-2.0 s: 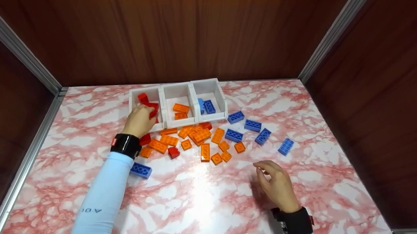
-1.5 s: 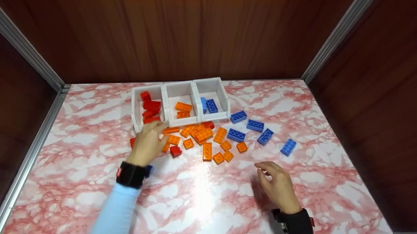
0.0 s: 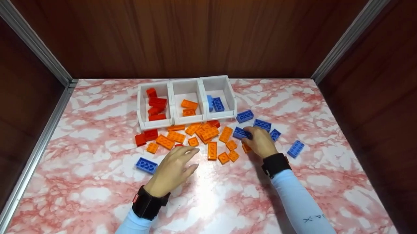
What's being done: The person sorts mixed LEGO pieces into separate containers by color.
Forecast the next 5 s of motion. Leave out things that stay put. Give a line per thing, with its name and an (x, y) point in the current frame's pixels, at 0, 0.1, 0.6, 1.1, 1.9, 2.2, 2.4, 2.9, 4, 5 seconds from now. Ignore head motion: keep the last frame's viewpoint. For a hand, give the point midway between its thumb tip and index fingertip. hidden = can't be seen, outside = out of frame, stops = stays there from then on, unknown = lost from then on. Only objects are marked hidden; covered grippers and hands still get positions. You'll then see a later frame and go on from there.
blue 2x4 brick: (242, 134) (241, 133) (231, 104) (222, 103) (225, 106) stops
blue 2x4 brick: (147, 165) (147, 165) (147, 165) (147, 165) (147, 165) (147, 165) (147, 165) (148, 170) (191, 132) (224, 102)
left hand: (202, 155) (202, 153) (200, 150) (197, 149) (191, 152) (177, 155) (160, 157) (148, 160) (192, 131) (222, 100)
right hand: (246, 132) (245, 130) (236, 104) (227, 97) (241, 130) (247, 150) (248, 160) (249, 168) (257, 167) (270, 165)

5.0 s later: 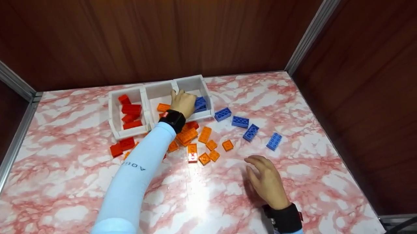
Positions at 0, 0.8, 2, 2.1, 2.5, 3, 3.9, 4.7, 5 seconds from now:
light blue 2x4 brick: (274, 141) (274, 141) (274, 142) (274, 142) (270, 132) (215, 102) (186, 95) stops
left hand: (198, 100) (192, 127) (150, 176) (150, 174) (154, 166) (154, 166) (153, 167) (159, 165) (155, 162)
right hand: (249, 161) (265, 149) (275, 137) (275, 138) (271, 127) (216, 98) (194, 87) (232, 144) (233, 156)

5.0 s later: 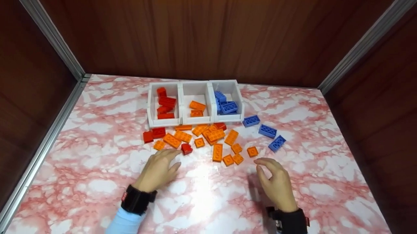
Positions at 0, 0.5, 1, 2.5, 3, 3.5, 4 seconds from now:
small square orange brick: (159, 145) (160, 145) (167, 155) (194, 112) stops
left hand: (184, 154) (169, 143) (172, 154) (200, 111) (204, 132) (199, 140) (193, 140)
right hand: (259, 162) (252, 175) (247, 180) (254, 180) (255, 179) (250, 160) (224, 133)

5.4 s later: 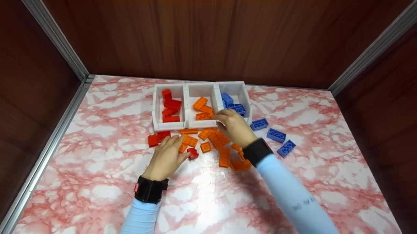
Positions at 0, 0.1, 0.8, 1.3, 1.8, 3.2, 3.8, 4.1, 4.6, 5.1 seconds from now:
orange 2x4 brick: (182, 148) (182, 148) (185, 152) (184, 159) (196, 125) (199, 112) stops
small square red brick: (153, 140) (153, 140) (153, 140) (153, 140) (153, 140) hidden (156, 147) (159, 156) (165, 142) (168, 109)
left hand: (190, 143) (190, 144) (187, 146) (185, 154) (197, 123) (182, 129) (161, 143) (165, 152) (172, 138) (174, 108)
right hand: (218, 119) (222, 124) (262, 163) (267, 176) (271, 179) (275, 181) (266, 181) (257, 174) (250, 169) (250, 168)

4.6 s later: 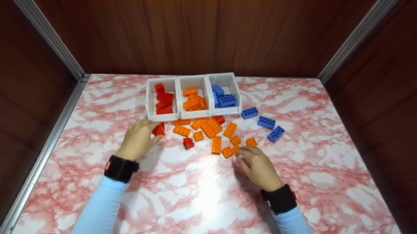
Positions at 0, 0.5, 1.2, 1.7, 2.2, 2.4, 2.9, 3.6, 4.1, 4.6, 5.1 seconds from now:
small square red brick: (158, 131) (159, 101) (159, 105) stops
red rectangular brick: (162, 125) (162, 125) (157, 123) (156, 130) (159, 121) (166, 105) (171, 97) (166, 102) stops
orange 2x4 brick: (216, 145) (216, 145) (216, 145) (216, 145) (216, 145) (216, 145) (216, 145) (216, 145) (215, 145) (212, 135) (199, 102)
left hand: (165, 128) (166, 100) (164, 122) (160, 126) (167, 120) (172, 104) (175, 95) (188, 124) (182, 139) (188, 159) (186, 161)
right hand: (239, 153) (239, 152) (242, 154) (247, 156) (247, 157) (245, 157) (245, 154) (225, 143) (217, 143) (214, 132) (199, 102)

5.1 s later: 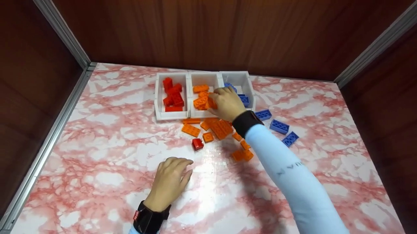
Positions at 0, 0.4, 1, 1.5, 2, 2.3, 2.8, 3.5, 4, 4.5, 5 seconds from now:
orange 2x4 brick: (211, 102) (202, 101) stops
orange 2x4 brick: (191, 130) (191, 130) (191, 130) (194, 132) (190, 143) (189, 144) (203, 111) (208, 106) (205, 108) stops
small square red brick: (197, 144) (197, 144) (197, 144) (197, 144) (199, 151) stops
left hand: (196, 164) (192, 159) (190, 136) (194, 128) (192, 143) (192, 144) (206, 113) (210, 102) (216, 127) (214, 159) (206, 170)
right hand: (212, 101) (206, 96) (227, 126) (242, 158) (253, 165) (260, 167) (264, 168) (270, 168) (275, 164) (269, 155) (263, 146)

